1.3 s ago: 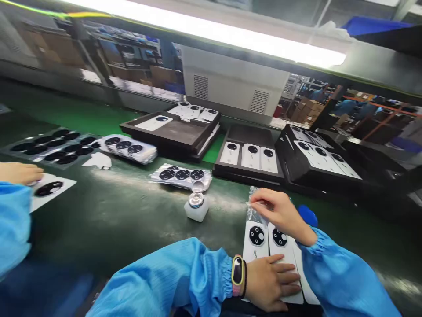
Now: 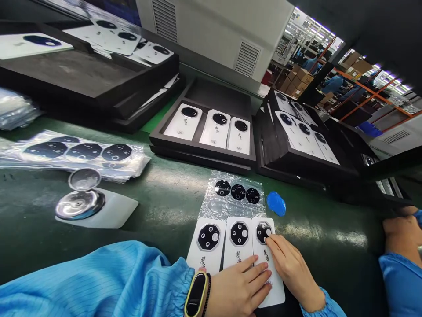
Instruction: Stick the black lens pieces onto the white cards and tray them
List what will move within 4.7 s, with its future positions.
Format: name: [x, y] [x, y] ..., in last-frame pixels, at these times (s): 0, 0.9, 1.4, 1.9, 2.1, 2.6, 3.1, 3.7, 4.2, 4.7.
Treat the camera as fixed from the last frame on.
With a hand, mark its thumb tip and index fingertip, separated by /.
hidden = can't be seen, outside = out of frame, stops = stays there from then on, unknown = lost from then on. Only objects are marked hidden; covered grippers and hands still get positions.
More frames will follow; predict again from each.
small white cleaning swab: hidden [268, 236] [276, 243] [262, 230] [262, 230] [263, 229] [268, 237] [268, 237] [238, 239] [236, 240]
left hand: outside/[270, 283] outside/[271, 282] outside/[271, 280] outside/[270, 281] outside/[270, 281] outside/[270, 281] outside/[271, 282] [263, 316]/[273, 283] outside/[250, 303] [241, 306]/[245, 295]
right hand: [278, 247]/[264, 240] [277, 246]/[263, 241] [277, 231]/[271, 235] [270, 237]/[256, 233] [269, 237]/[256, 233] [272, 235]/[257, 234] [277, 241]/[264, 240] [276, 239]/[265, 241] [247, 243]/[234, 242] [246, 246]/[234, 243]

